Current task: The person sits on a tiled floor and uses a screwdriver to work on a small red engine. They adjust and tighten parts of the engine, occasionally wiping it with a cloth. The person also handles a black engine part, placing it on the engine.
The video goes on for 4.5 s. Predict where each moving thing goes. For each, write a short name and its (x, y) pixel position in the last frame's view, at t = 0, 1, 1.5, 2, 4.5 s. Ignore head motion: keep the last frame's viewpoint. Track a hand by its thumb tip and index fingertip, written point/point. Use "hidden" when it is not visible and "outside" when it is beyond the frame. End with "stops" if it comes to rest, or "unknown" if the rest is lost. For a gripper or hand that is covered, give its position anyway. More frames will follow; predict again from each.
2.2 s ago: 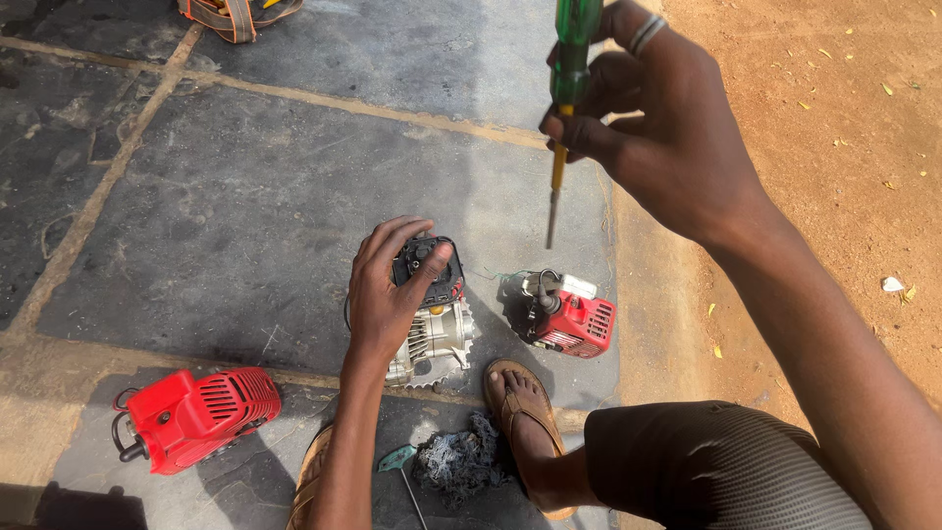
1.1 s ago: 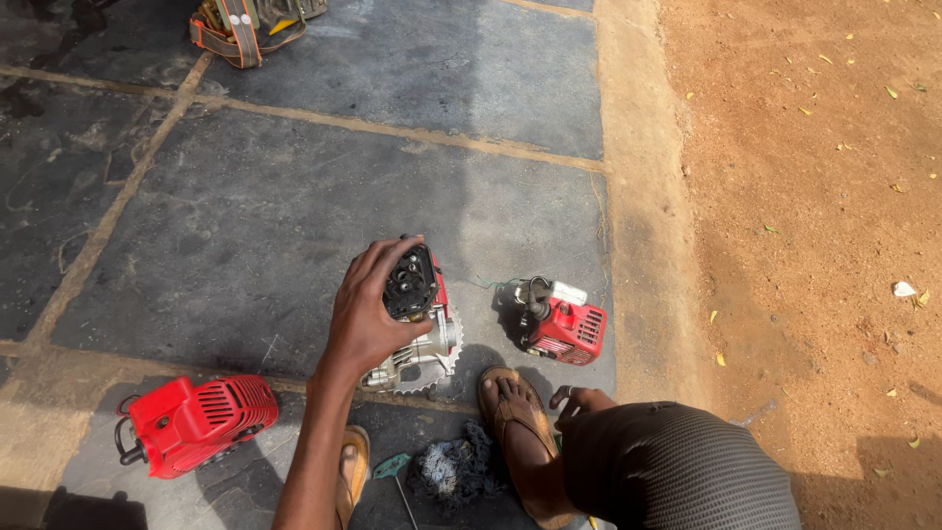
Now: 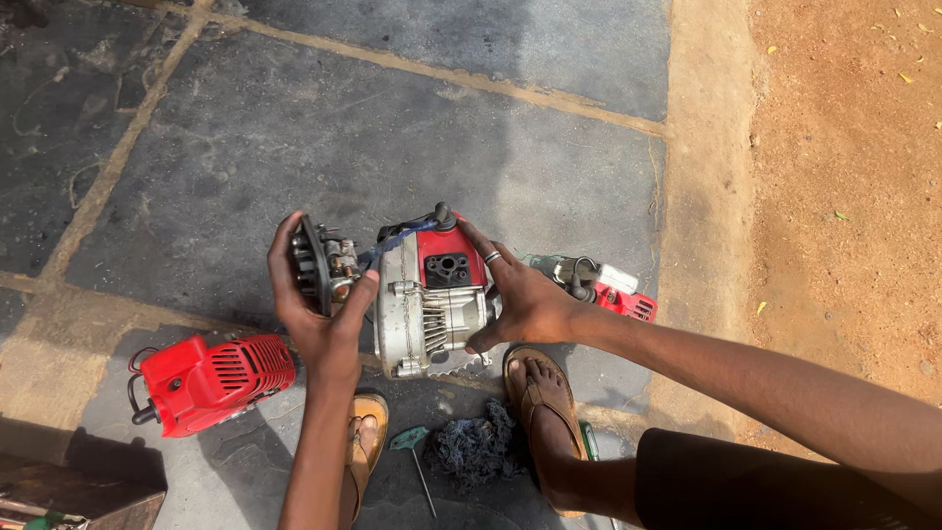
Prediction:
black carburetor and air filter assembly: (324, 266) (352, 363) (340, 366) (340, 366) hidden
small red and silver engine: (433, 299) (431, 300) (426, 298) (439, 303) (445, 327)
left hand: (373, 277)/(301, 216) (384, 391)/(344, 334) (374, 275)/(347, 234) (428, 304)/(400, 226) (437, 322)/(399, 247)

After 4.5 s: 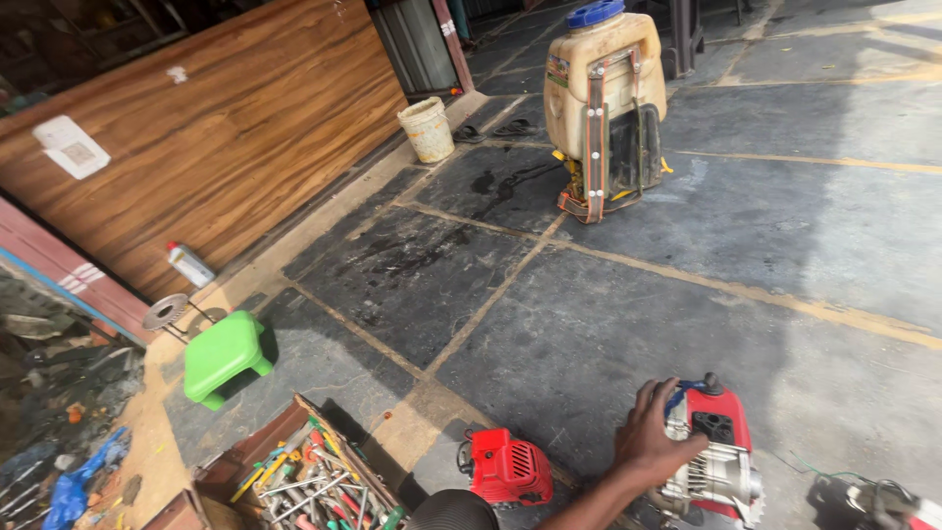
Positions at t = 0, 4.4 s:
left hand: (702, 444)/(669, 375) (695, 470)/(669, 403)

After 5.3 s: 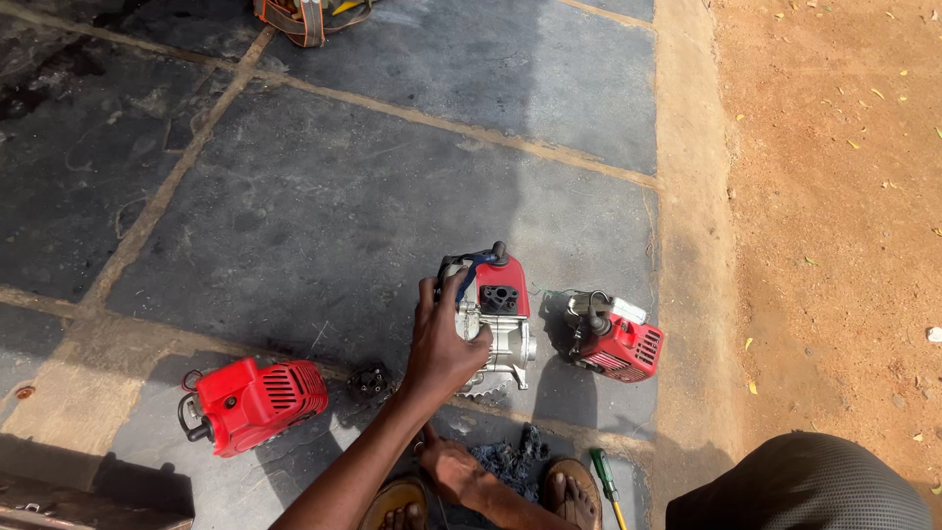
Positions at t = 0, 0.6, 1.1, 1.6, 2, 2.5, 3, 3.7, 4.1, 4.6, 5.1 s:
small red and silver engine: (486, 319) (486, 359) (496, 349) (492, 348) (493, 340) (477, 349) (480, 309) hidden hidden (469, 316) (477, 315)
teal T-handle wrench: hidden (547, 362) (572, 300) (553, 292) hidden hidden hidden hidden (517, 334) (547, 333) (556, 303)
left hand: (482, 335)/(464, 272) (471, 350)/(510, 306) (493, 393)/(506, 308) (499, 405)/(508, 301) (503, 399)/(514, 298) (488, 395)/(494, 326) (514, 356)/(499, 323) (519, 334)/(500, 310) (473, 325)/(468, 299) (476, 331)/(482, 300) (472, 335)/(471, 323)
right hand: (420, 468)/(417, 448) (546, 382)/(534, 360) (556, 308)/(556, 286) (544, 301)/(546, 278) (549, 316)/(550, 271) (538, 330)/(521, 278) (518, 339)/(497, 310) (508, 311)/(513, 316) (507, 319)/(506, 318) (515, 312)/(511, 287) (547, 336)/(578, 332)

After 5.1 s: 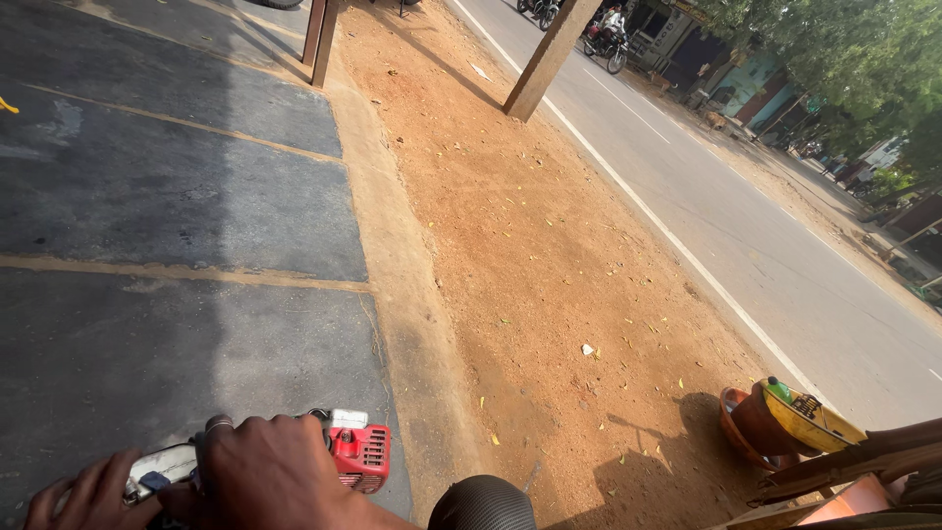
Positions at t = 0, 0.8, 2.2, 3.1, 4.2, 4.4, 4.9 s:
small red and silver engine: (165, 478) (169, 483) (165, 502) (183, 473) outside outside outside
teal T-handle wrench: (199, 449) (206, 470) (211, 464) (214, 477) (127, 495) (156, 460) (93, 511)
left hand: (159, 509)/(159, 492) (152, 508)/(165, 481) outside/(166, 501) (175, 498)/(183, 470) outside/(132, 462) outside/(143, 492) (116, 518)/(146, 506)
right hand: (184, 500)/(245, 468) (187, 498)/(207, 428) (201, 529)/(189, 496) (192, 519)/(198, 476) outside/(71, 509) (145, 503)/(185, 408) (177, 499)/(61, 492)

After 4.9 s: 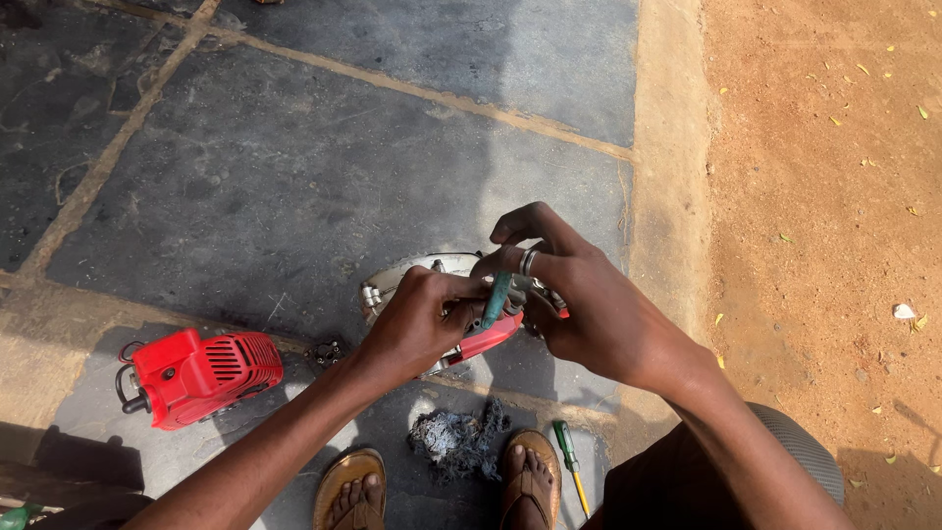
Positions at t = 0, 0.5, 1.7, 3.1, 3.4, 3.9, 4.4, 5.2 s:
teal T-handle wrench: (496, 299) (501, 294) (501, 281) (518, 301) (520, 282) (536, 286) (529, 291) (504, 296)
left hand: (478, 307)/(496, 308) (493, 313)/(499, 303) (491, 312)/(497, 301) (497, 316)/(502, 304) (464, 315)/(495, 305) (460, 292)/(474, 300) (456, 274)/(466, 278) (504, 327)/(515, 320)
right hand: (546, 317)/(483, 276) (524, 318)/(485, 292) (511, 314)/(509, 286) (528, 320)/(506, 318) (508, 311)/(530, 257) (502, 304)/(526, 301) (511, 321)/(541, 301) (512, 316)/(503, 262)

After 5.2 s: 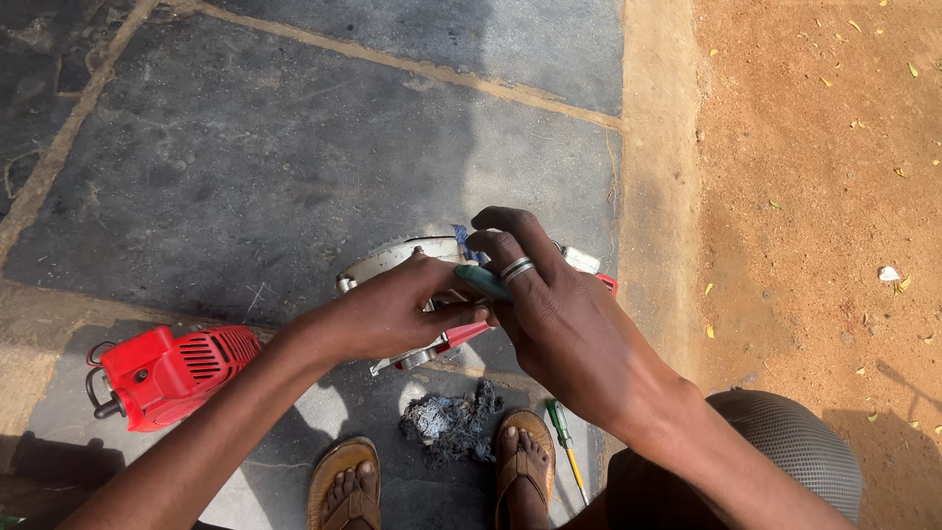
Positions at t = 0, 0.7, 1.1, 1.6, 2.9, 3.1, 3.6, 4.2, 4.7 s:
teal T-handle wrench: (483, 283) (502, 274) (482, 279) (487, 275) (479, 288) (468, 279) (493, 280) (496, 276) (510, 237)
left hand: (486, 314)/(497, 306) (484, 295)/(492, 286) (480, 305)/(478, 294) (462, 298)/(490, 287) (483, 303)/(484, 290) (491, 305)/(476, 286) (482, 306)/(485, 300) (451, 328)/(456, 259) (451, 331)/(457, 266)
right hand: (491, 305)/(479, 248) (511, 317)/(514, 282) (484, 318)/(488, 254) (497, 268)/(470, 240) (507, 267)/(482, 220) (483, 272)/(483, 211) (490, 266)/(480, 223) (484, 289)/(463, 250) (504, 237)/(489, 206)

